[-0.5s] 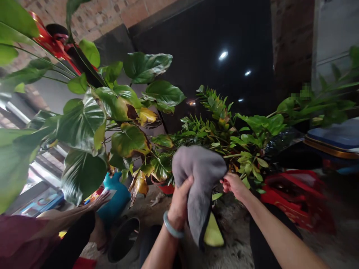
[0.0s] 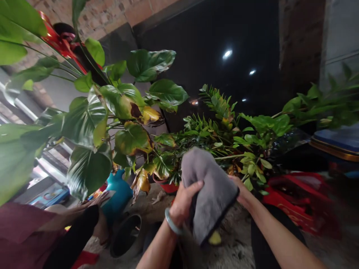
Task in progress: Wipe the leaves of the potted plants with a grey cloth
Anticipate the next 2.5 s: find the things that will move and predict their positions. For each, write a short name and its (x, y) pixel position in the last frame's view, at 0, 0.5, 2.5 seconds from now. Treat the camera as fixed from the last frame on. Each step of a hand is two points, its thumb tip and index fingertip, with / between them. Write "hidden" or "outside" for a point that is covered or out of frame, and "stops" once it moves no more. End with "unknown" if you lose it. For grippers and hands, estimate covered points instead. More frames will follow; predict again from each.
grey cloth with yellow underside: (209, 190) (204, 186) (178, 224)
left hand: (204, 181)/(198, 171) (201, 179)/(197, 167) (175, 203)/(175, 204)
right hand: (218, 178)/(223, 182) (218, 179)/(220, 183) (214, 181)/(215, 182)

